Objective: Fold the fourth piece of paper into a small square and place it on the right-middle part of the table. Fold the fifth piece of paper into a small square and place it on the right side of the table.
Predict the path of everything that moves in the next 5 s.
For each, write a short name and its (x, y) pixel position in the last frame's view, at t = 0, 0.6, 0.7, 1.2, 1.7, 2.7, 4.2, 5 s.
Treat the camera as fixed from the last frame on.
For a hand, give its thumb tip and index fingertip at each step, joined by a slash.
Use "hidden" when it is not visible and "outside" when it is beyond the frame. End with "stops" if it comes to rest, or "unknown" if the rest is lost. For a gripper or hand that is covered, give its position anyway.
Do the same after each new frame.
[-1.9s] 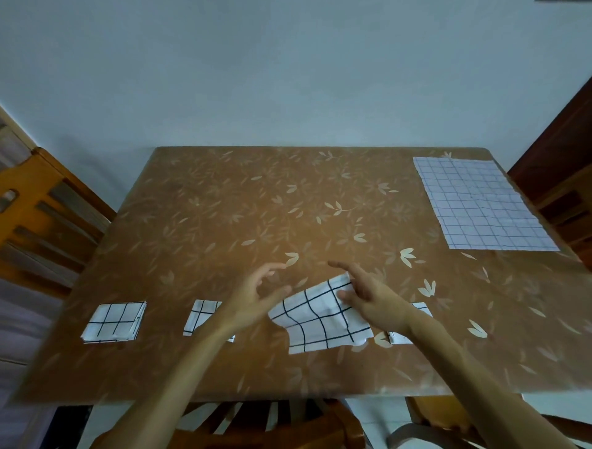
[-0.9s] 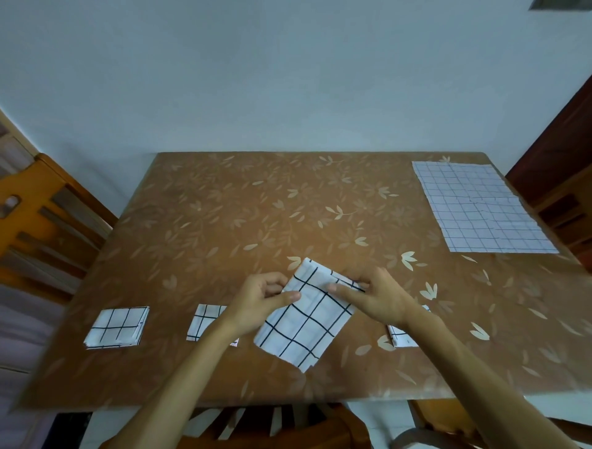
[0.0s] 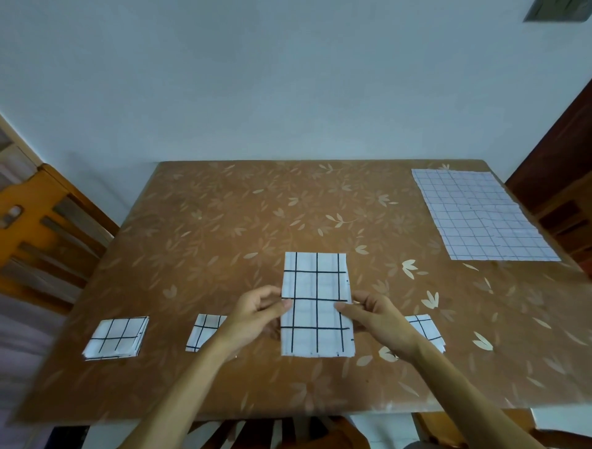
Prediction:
white black-grid paper: (316, 304) (325, 296) (326, 298) (318, 325) (312, 339) (322, 341) stops
left hand: (290, 301)/(293, 297) (289, 283)/(299, 284) (291, 277)/(299, 287) (301, 318)/(293, 297) (305, 358)/(305, 335) (349, 330)/(353, 331) outside outside
right hand: (339, 304)/(329, 299) (358, 284)/(347, 286) (364, 278)/(347, 288) (339, 321)/(341, 305) (309, 356)/(310, 325) (407, 342)/(403, 343) outside outside

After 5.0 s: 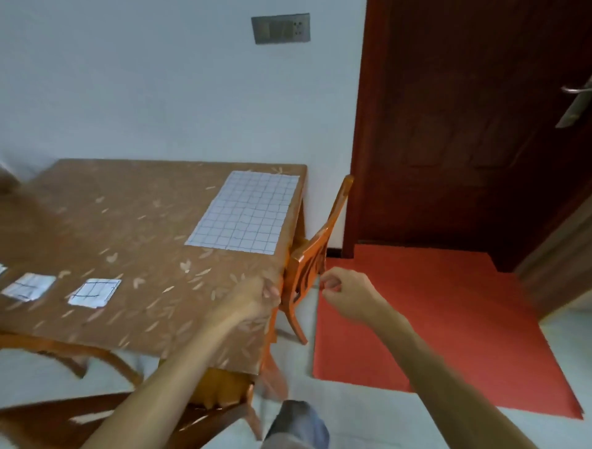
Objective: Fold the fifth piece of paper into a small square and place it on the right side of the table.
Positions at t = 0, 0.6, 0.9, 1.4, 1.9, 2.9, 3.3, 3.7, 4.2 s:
white black-grid paper: (248, 210) (248, 210) (248, 210) (254, 206) (262, 206) (236, 242) (229, 241) (235, 245) (234, 246)
left hand: (274, 296)/(276, 300) (265, 235)/(269, 239) (260, 244)/(255, 235) (262, 228)/(261, 238) (271, 227)/(266, 221) (195, 248)/(193, 253) (176, 234)/(165, 238) (226, 265)/(222, 261) (227, 268)/(225, 257)
right hand: (328, 290)/(321, 282) (291, 218)/(287, 219) (280, 228)/(277, 227) (281, 226)/(270, 214) (285, 213)/(280, 209) (267, 207)/(269, 197) (260, 221)/(255, 219) (257, 241)/(251, 237) (268, 228)/(266, 224)

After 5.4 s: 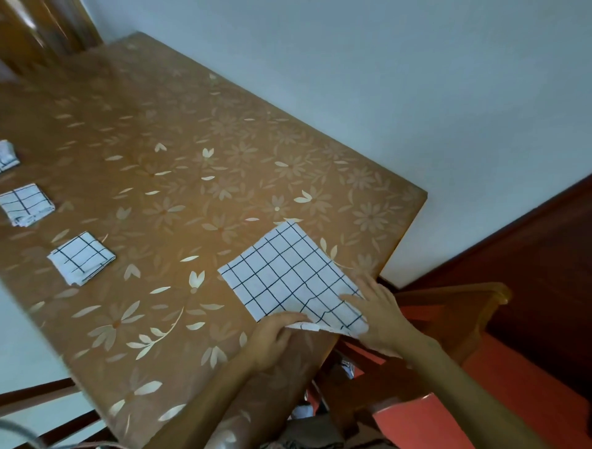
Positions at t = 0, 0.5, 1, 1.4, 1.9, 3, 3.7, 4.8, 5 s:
white black-grid paper: (296, 280) (310, 312) (308, 318) (308, 313) (307, 309) (319, 288) (312, 314) (310, 308) (311, 308)
left hand: (288, 324)/(308, 317) (268, 312)/(272, 322) (269, 311)/(268, 308) (264, 314)/(261, 293) (296, 324)/(290, 307) (325, 340)/(314, 301) (283, 319)/(283, 321) (295, 327)/(300, 300) (295, 323)/(291, 298)
right hand: (355, 335)/(339, 293) (351, 314)/(345, 306) (351, 335)/(357, 315) (349, 324)/(360, 307) (314, 332)/(309, 299) (347, 303)/(372, 278) (335, 337)/(328, 315) (321, 329)/(309, 295) (321, 326)/(315, 295)

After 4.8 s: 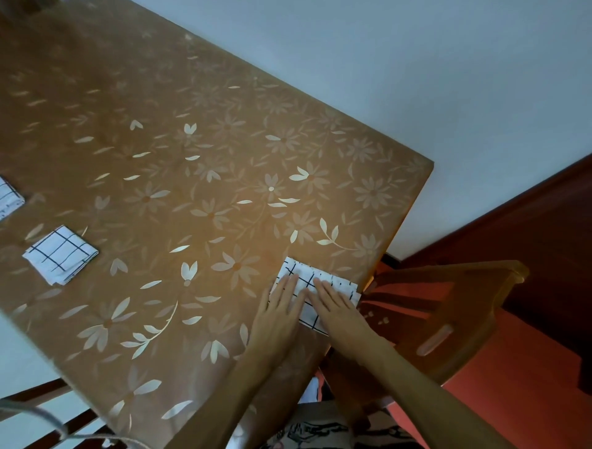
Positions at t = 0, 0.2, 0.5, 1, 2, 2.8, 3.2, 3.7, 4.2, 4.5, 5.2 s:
white black-grid paper: (313, 295) (313, 294) (312, 296) (306, 289) (319, 300) (306, 311) (304, 305) (308, 305) (330, 332) outside outside
left hand: (297, 315)/(301, 288) (297, 311)/(292, 285) (297, 311)/(287, 282) (278, 297)/(258, 290) (293, 306)/(294, 298) (283, 306)/(285, 279) (301, 330)/(297, 299) (298, 319)/(294, 290) (323, 323)/(320, 307) (311, 447)/(307, 401) outside
right hand: (325, 316)/(310, 282) (325, 313)/(316, 281) (325, 287)/(328, 264) (319, 294)/(318, 289) (340, 305)/(328, 295) (324, 295)/(324, 281) (301, 323)/(299, 294) (325, 301)/(324, 274) (347, 310)/(331, 314) (333, 416)/(321, 428) outside

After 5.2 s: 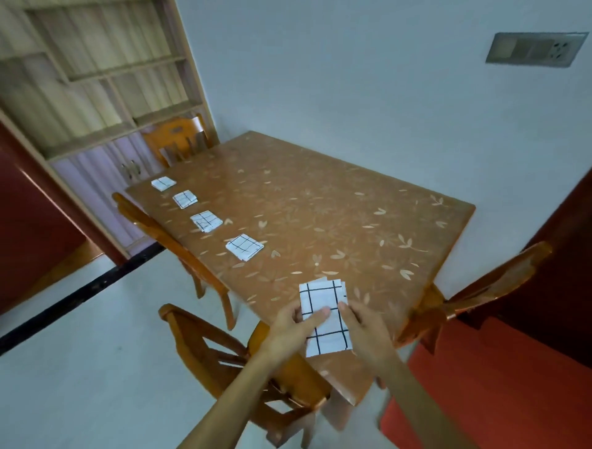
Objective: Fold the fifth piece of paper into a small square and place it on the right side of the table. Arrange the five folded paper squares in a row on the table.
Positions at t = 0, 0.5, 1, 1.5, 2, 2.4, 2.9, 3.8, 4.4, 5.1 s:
white black-grid paper: (206, 221) (206, 221) (206, 221) (206, 221) (206, 221) (206, 221) (206, 221) (211, 223) (219, 226) (218, 224)
white black-grid paper: (325, 317) (230, 303) (212, 297) (259, 286) (286, 294) (284, 293) (285, 293) (301, 303) stops
folded white grid paper square: (185, 199) (185, 199) (185, 199) (185, 199) (185, 199) (185, 199) (185, 199) (185, 199) (185, 199) (192, 210)
left hand: (329, 312)/(323, 305) (181, 313)/(189, 306) (159, 299)/(155, 302) (227, 248)/(228, 247) (257, 283)/(271, 274) (259, 283)/(271, 274) (254, 278)/(266, 273) (207, 213)/(212, 208) (207, 213)/(213, 213) (184, 209)/(194, 206)
right hand: (342, 306)/(333, 313) (213, 298)/(206, 306) (176, 276)/(188, 277) (248, 263)/(248, 269) (279, 271)/(296, 270) (290, 271)/(306, 272) (269, 276)/(287, 273) (221, 230)/(227, 227) (216, 229)/(225, 226) (192, 202)/(200, 202)

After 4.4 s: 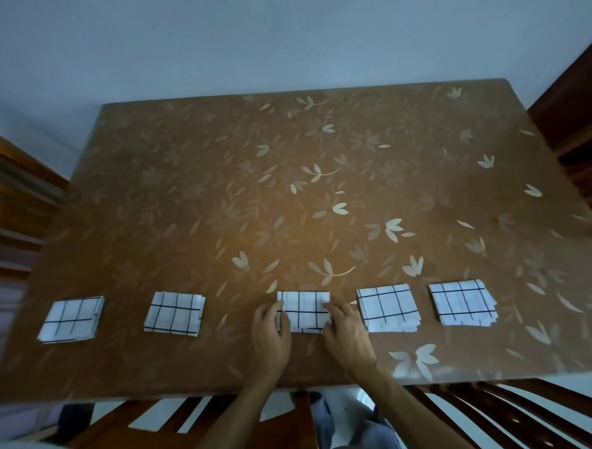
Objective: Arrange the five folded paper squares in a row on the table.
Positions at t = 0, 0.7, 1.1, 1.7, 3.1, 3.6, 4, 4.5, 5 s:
folded white grid paper square: (175, 313) (215, 323) (222, 328) (213, 314) (228, 310) (228, 310) (228, 313) (249, 310) (245, 310)
folded white grid paper square: (71, 319) (71, 319) (71, 319) (71, 319) (119, 311) (155, 311) (165, 313) (178, 310) (177, 309)
left hand: (282, 314)/(280, 303) (200, 334)/(214, 316) (243, 344)/(210, 317) (219, 331)/(203, 307) (122, 318)/(108, 309) (164, 315)/(155, 313) (174, 319)/(157, 311) (188, 317)/(167, 307) (301, 330)/(303, 312)
right hand: (328, 324)/(324, 305) (232, 321)/(232, 303) (246, 327)/(229, 300) (240, 307)/(234, 291) (146, 318)/(149, 312) (161, 330)/(163, 317) (204, 338)/(214, 304) (226, 339)/(225, 303) (363, 302)/(376, 283)

